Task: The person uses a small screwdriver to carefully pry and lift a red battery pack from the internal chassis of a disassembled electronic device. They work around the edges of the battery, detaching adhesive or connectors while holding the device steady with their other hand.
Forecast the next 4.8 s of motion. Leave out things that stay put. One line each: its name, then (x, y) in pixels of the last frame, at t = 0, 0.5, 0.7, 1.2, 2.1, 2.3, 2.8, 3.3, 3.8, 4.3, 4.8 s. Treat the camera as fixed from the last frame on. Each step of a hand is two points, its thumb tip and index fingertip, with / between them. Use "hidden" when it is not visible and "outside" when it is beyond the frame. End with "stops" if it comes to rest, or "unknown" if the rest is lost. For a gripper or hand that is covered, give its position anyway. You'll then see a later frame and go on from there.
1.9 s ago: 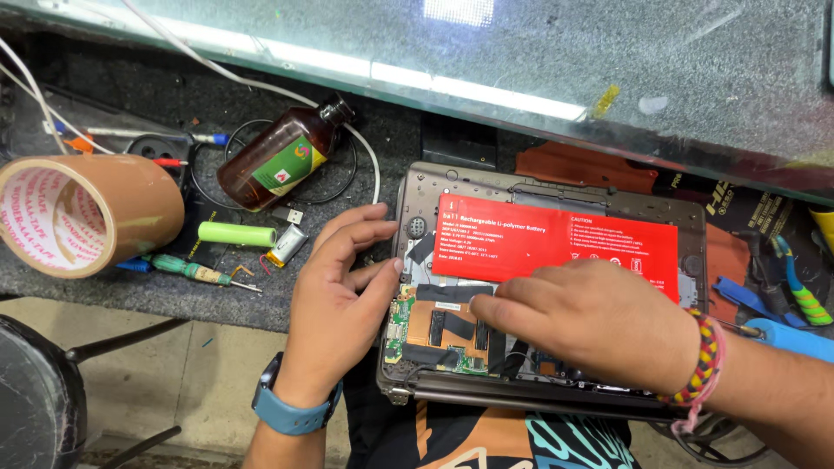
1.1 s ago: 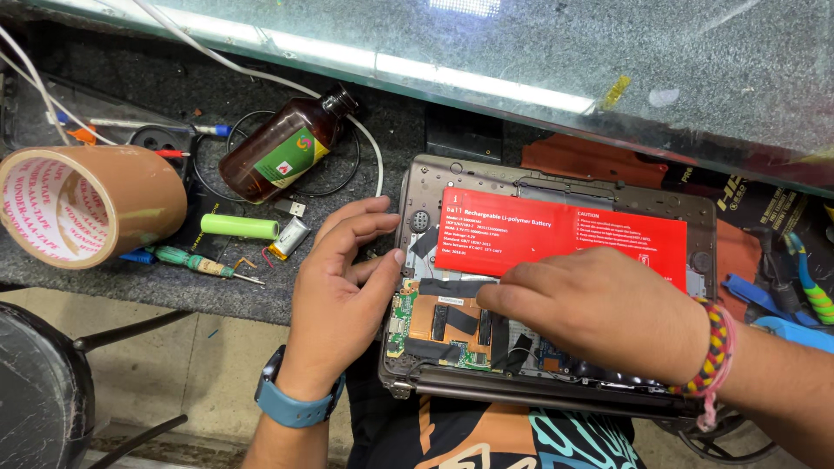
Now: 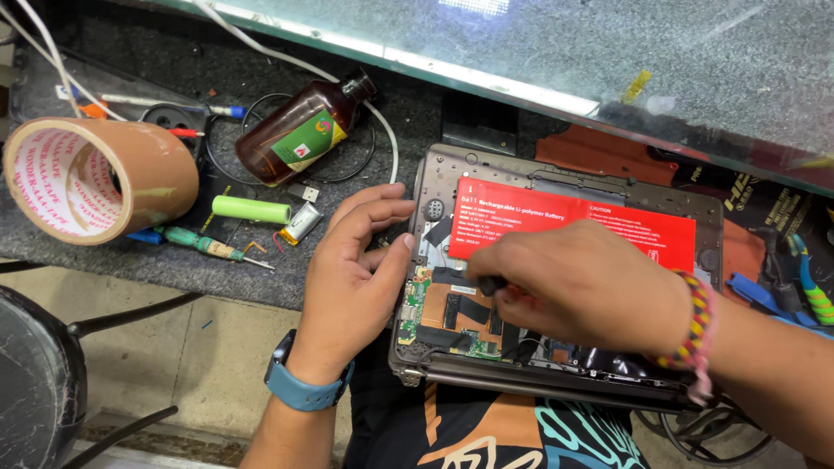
orange screwdriver with black cap: (490, 284) (435, 277) (443, 269) (442, 260) (438, 243) (465, 235) (464, 261) (462, 262) (459, 285) hidden hidden
right hand: (500, 306)/(476, 275) (447, 297)/(415, 263) (456, 294)/(424, 260) (441, 299)/(407, 269) (441, 266)/(433, 244) (468, 254)/(453, 238) (463, 285)/(456, 263) (459, 287)/(453, 265) (461, 304)/(453, 280) (458, 302)/(452, 271) (445, 302)/(431, 269)

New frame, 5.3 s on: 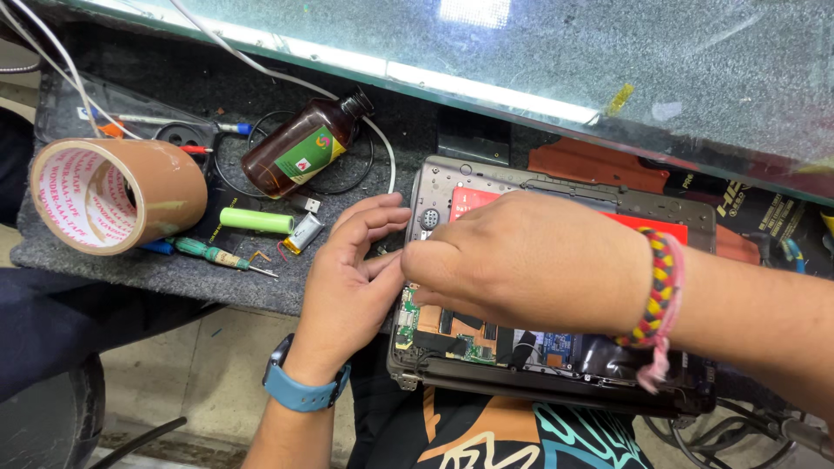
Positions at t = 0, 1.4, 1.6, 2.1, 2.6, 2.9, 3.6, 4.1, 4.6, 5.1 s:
orange screwdriver with black cap: hidden (679, 78) (661, 68) (707, 178) (686, 304) (683, 313) (585, 314) (519, 306) (532, 323) (530, 326)
right hand: (435, 308)/(443, 275) (641, 75)/(660, 72) (632, 79)/(653, 75) (682, 187)/(697, 179) (662, 319)/(668, 304) (658, 323)/(667, 309) (577, 338)/(576, 311) (527, 320)/(508, 289) (547, 333)/(512, 298) (548, 332)/(511, 298)

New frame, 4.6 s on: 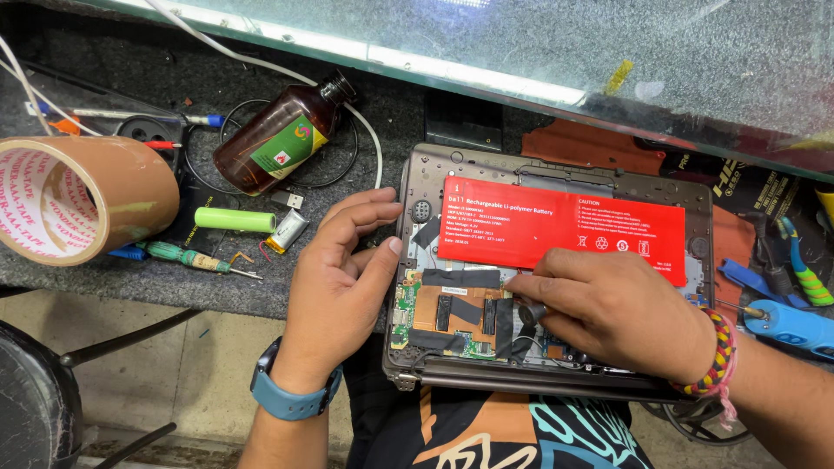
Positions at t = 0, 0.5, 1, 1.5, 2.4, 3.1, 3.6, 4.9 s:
orange screwdriver with black cap: (532, 311) (530, 314) (530, 308) (523, 284) (531, 291) (528, 298) (538, 329) (585, 285)
right hand: (546, 320)/(510, 286) (548, 319)/(509, 286) (543, 318)/(510, 285) (529, 298)/(528, 282) (539, 303)/(512, 276) (536, 316)/(507, 277) (557, 328)/(513, 284) (567, 304)/(568, 290)

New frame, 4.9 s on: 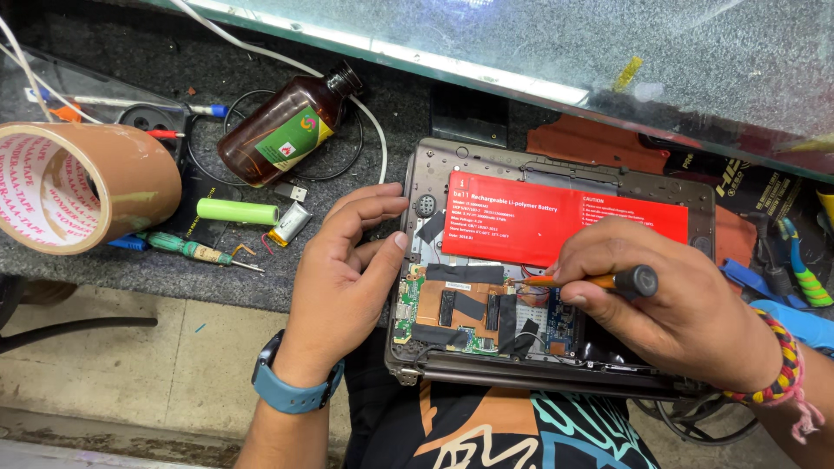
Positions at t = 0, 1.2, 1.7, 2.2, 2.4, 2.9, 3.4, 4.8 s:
orange screwdriver with black cap: (589, 281) (587, 278) (590, 278) (588, 279) (591, 281) (597, 280) (581, 252) outside
right hand: (571, 301)/(571, 286) (570, 296)/(570, 282) (569, 298)/(572, 282) (569, 297)/(570, 283) (571, 301)/(571, 286) (578, 295)/(578, 282) (557, 269)/(554, 250) (826, 313)/(810, 306)

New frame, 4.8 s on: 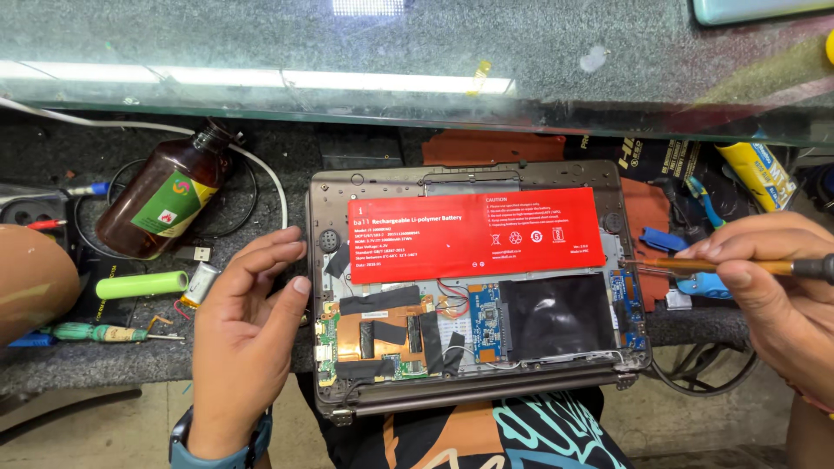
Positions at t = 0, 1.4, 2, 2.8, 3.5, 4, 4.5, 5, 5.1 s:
orange screwdriver with black cap: (756, 267) (631, 354) (596, 306) (499, 293) (500, 292) (500, 293) (500, 294) (492, 299) (492, 307)
right hand: (731, 267)/(720, 261) (614, 363)/(606, 344) (577, 316)/(572, 299) (482, 309)/(481, 295) (482, 310)/(483, 294) (484, 312)/(482, 292) (484, 311)/(485, 296) (472, 318)/(473, 299) (473, 329)/(469, 302)

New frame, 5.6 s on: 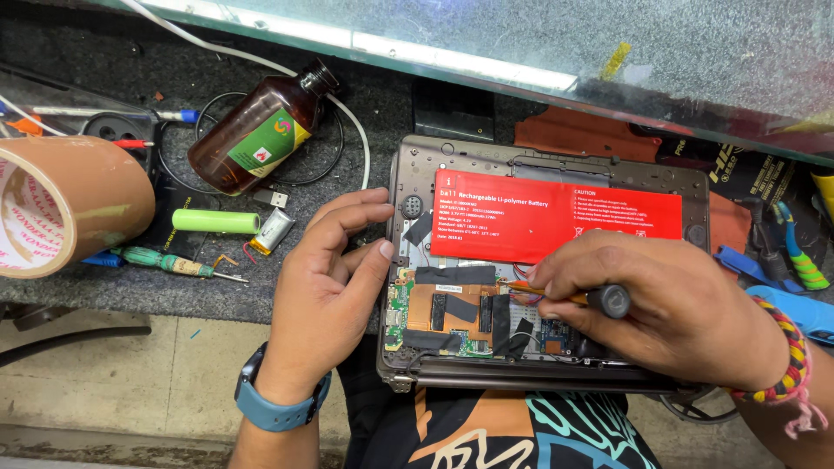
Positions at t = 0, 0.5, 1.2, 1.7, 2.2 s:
orange screwdriver with black cap: (569, 296) (573, 278) (563, 275) (699, 233) hidden
left hand: (385, 248)/(388, 213) (422, 275)/(420, 239) (437, 277)/(440, 259) (386, 250)/(396, 224) (404, 274)/(401, 261)
right hand: (551, 323)/(561, 292) (564, 296)/(574, 270) (559, 301)/(570, 275) (714, 238)/(718, 223) unknown

